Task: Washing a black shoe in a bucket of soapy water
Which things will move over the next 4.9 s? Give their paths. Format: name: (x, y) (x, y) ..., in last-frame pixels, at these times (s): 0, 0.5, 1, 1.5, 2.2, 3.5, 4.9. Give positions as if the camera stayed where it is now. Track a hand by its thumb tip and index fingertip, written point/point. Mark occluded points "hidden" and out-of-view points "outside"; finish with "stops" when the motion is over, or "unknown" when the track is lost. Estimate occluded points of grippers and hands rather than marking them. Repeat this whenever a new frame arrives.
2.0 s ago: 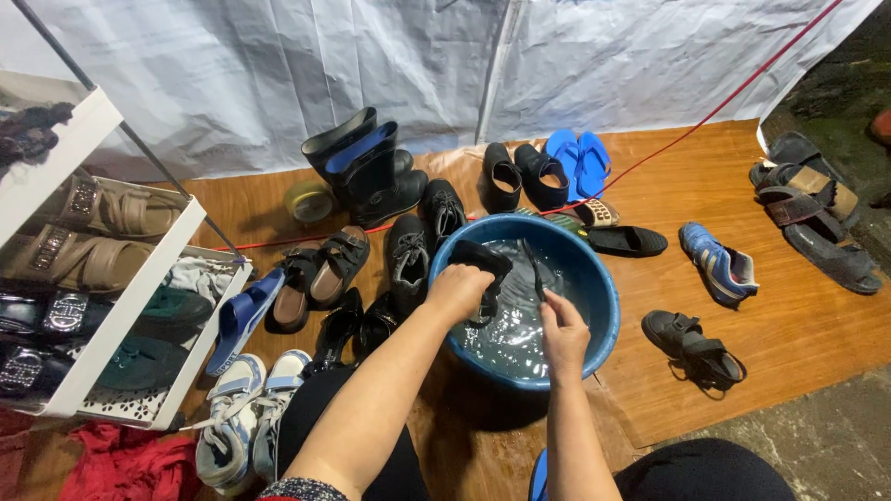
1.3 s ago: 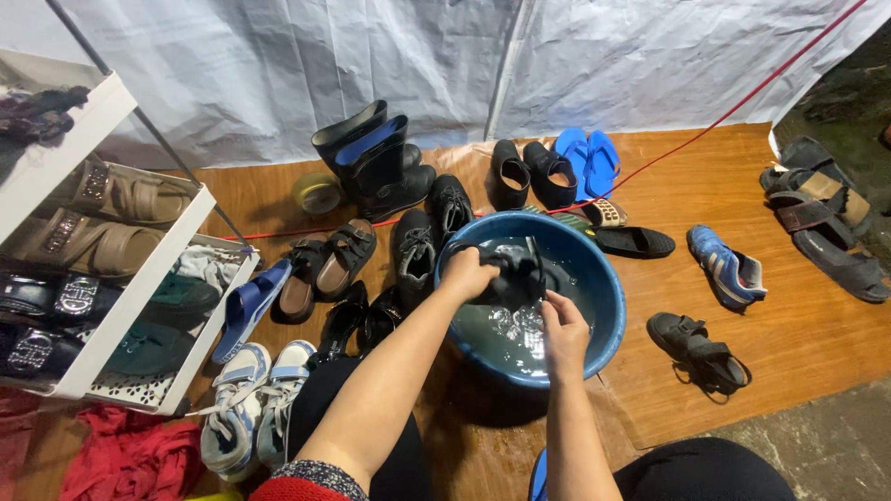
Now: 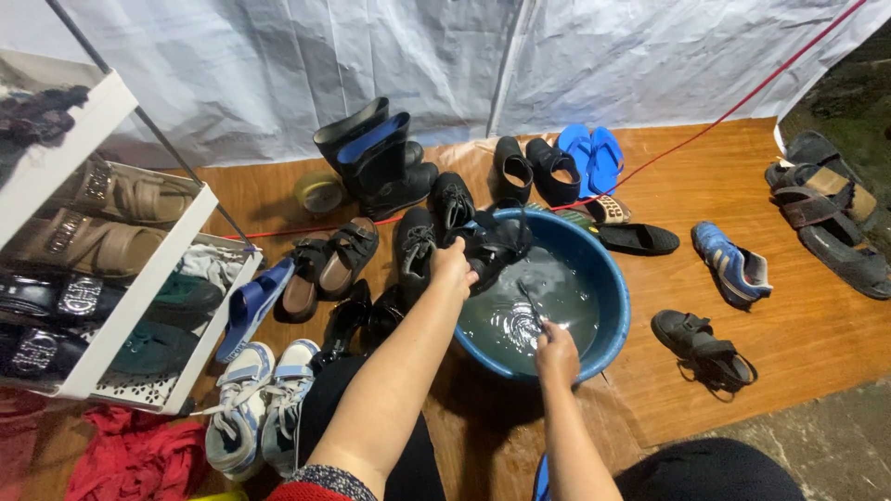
black strappy sandal: (491, 245) (482, 250) (484, 255) (485, 252) (493, 253) (491, 256) (493, 272)
black toothbrush: (532, 305) (527, 298) (523, 291) (521, 292) (529, 294) (509, 304) (518, 302)
left hand: (458, 236)/(452, 249) (453, 242)/(456, 256) (450, 240)/(447, 254) (448, 241)/(445, 253) (455, 238)/(451, 248) (457, 243)/(451, 252) (464, 258)/(454, 266)
right hand: (546, 336)/(543, 325) (545, 330)/(544, 316) (546, 326)/(540, 308) (535, 324)/(533, 307) (538, 325)/(541, 310) (527, 328)/(526, 311) (545, 316)/(537, 303)

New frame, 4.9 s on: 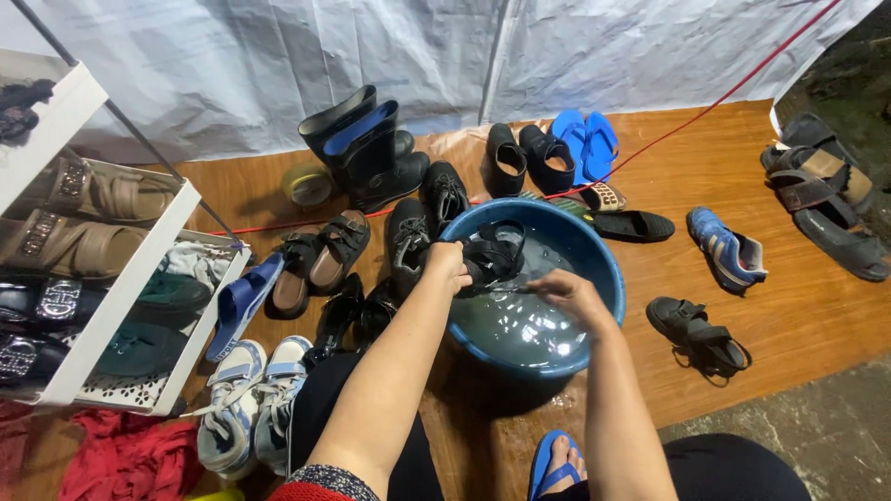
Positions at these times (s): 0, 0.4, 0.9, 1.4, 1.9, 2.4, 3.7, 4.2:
black toothbrush: (512, 288) (543, 301) (522, 291) (516, 284) (511, 285) (498, 283) (531, 292) (521, 285)
right hand: (540, 301)/(531, 289) (565, 314)/(556, 305) (545, 318)/(539, 307) (535, 313)/(532, 299) (523, 307)/(522, 291) (511, 309)/(510, 293) (563, 320)/(556, 309) (550, 321)/(543, 304)

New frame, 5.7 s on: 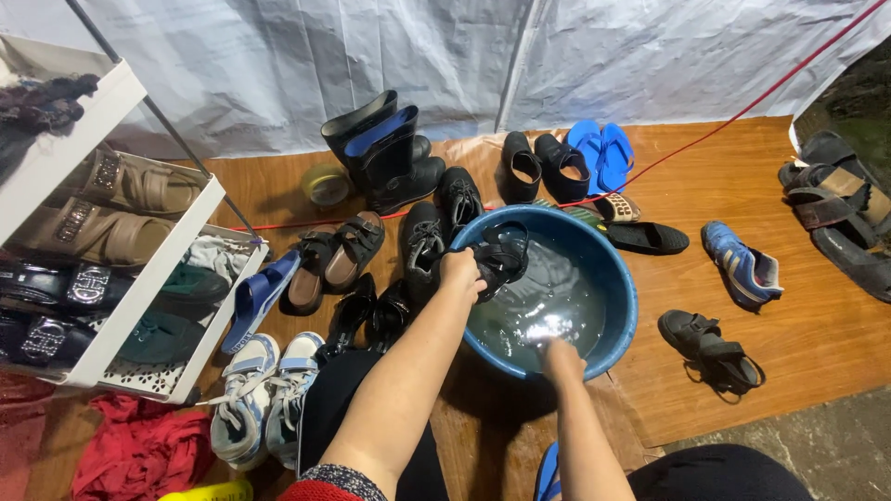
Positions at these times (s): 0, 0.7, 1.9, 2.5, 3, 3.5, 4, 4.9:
black toothbrush: (544, 338) (541, 297) (546, 304) (556, 291) (536, 284) (544, 276) (525, 281) (519, 285)
left hand: (465, 244)/(465, 258) (466, 245)/(464, 256) (474, 239)/(461, 249) (484, 253)/(474, 250) (479, 257)/(467, 251) (472, 250)/(455, 247) (491, 237)/(458, 246) (479, 242)/(464, 250)
right hand: (542, 353)/(531, 344) (548, 326)/(551, 313) (555, 335)/(558, 325) (565, 324)/(566, 316) (547, 312)/(546, 299) (557, 315)/(556, 303) (535, 315)/(535, 302) (528, 309)/(526, 297)

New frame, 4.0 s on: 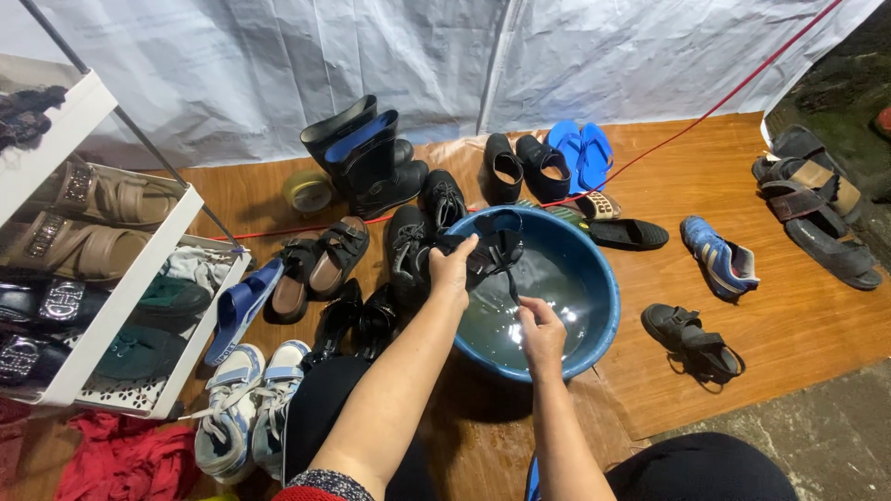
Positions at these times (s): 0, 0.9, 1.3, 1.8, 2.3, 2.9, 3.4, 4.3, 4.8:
black strappy sandal: (480, 250) (481, 249) (480, 252) (483, 261) (484, 270) stops
black toothbrush: (510, 278) (504, 283) (537, 338) (548, 263) (495, 264) (534, 257) (507, 263) (537, 258) (524, 259)
left hand: (474, 236)/(443, 246) (463, 242)/(449, 250) (461, 235)/(448, 244) (476, 247)/(461, 253) (484, 256)/(467, 258) (486, 256)/(465, 264) (483, 258)/(463, 263) (488, 261)/(467, 265) (483, 258)/(457, 261)
right hand: (520, 312)/(520, 300) (513, 307)/(511, 295) (542, 345)/(539, 349) (531, 298)/(534, 290) (512, 289)/(512, 283) (518, 289)/(516, 289) (510, 292)/(511, 286) (515, 291)/(514, 291) (506, 292)/(509, 289)

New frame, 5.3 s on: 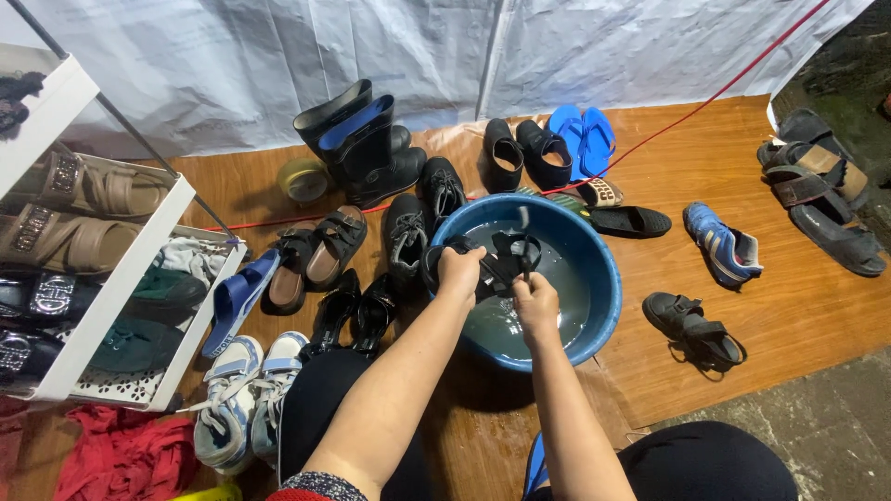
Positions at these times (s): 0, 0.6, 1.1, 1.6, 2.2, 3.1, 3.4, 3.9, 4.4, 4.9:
black strappy sandal: (489, 266) (482, 259) (484, 262) (490, 263) (495, 267) (477, 254) stops
black toothbrush: (525, 244) (535, 245) (498, 258) (525, 251) (551, 252) (569, 257) (565, 273) (552, 274) (561, 264) (558, 266)
left hand: (483, 248)/(454, 251) (470, 246)/(448, 250) (492, 253)/(469, 254) (500, 272)/(478, 258) (496, 271)/(475, 260) (481, 241)/(458, 242) (486, 239)/(465, 239) (471, 238)/(461, 240) stops
right hand: (515, 283)/(513, 284) (512, 277)/(513, 279) (513, 285)/(515, 285) (517, 289)/(517, 290) (521, 287)/(524, 289) (548, 293)/(550, 292) (547, 305)/(562, 307) (548, 297)/(548, 306) (535, 290)/(545, 283) (546, 302)/(543, 297)

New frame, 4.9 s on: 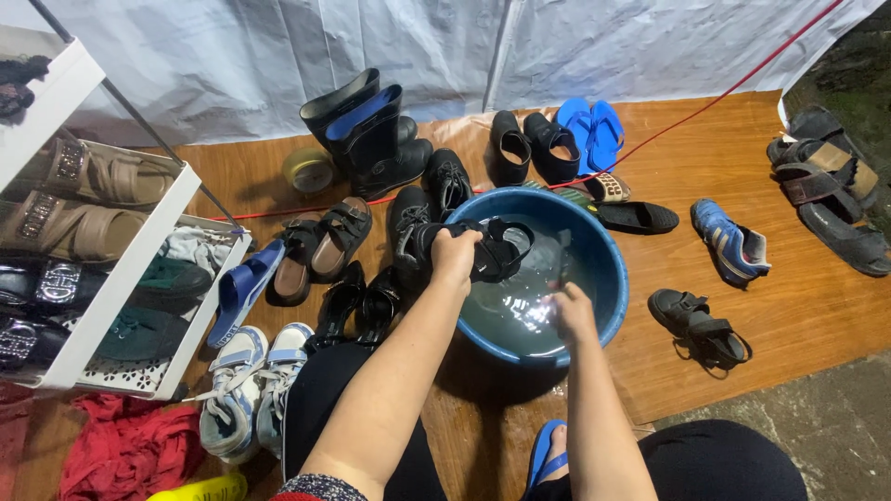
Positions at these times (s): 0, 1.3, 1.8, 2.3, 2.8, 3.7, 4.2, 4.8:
black strappy sandal: (482, 249) (469, 242) (479, 252) (499, 249) (496, 240) (494, 244) (488, 244) (501, 246)
black toothbrush: (562, 260) (512, 265) (513, 267) (529, 267) (524, 267) (566, 295) (557, 274) (547, 251)
left hand: (480, 235)/(466, 237) (460, 212)/(462, 234) (464, 206)/(474, 244) (521, 271)/(507, 256) (508, 268)/(505, 254) (498, 278)/(491, 263) (495, 278)/(487, 266) (501, 279)/(495, 271)
right hand: (550, 296)/(546, 292) (521, 298)/(519, 280) (526, 292)/(524, 277) (542, 288)/(543, 272) (537, 293)/(539, 278) (567, 315)/(565, 298) (564, 309)/(560, 291) (561, 295)/(558, 275)

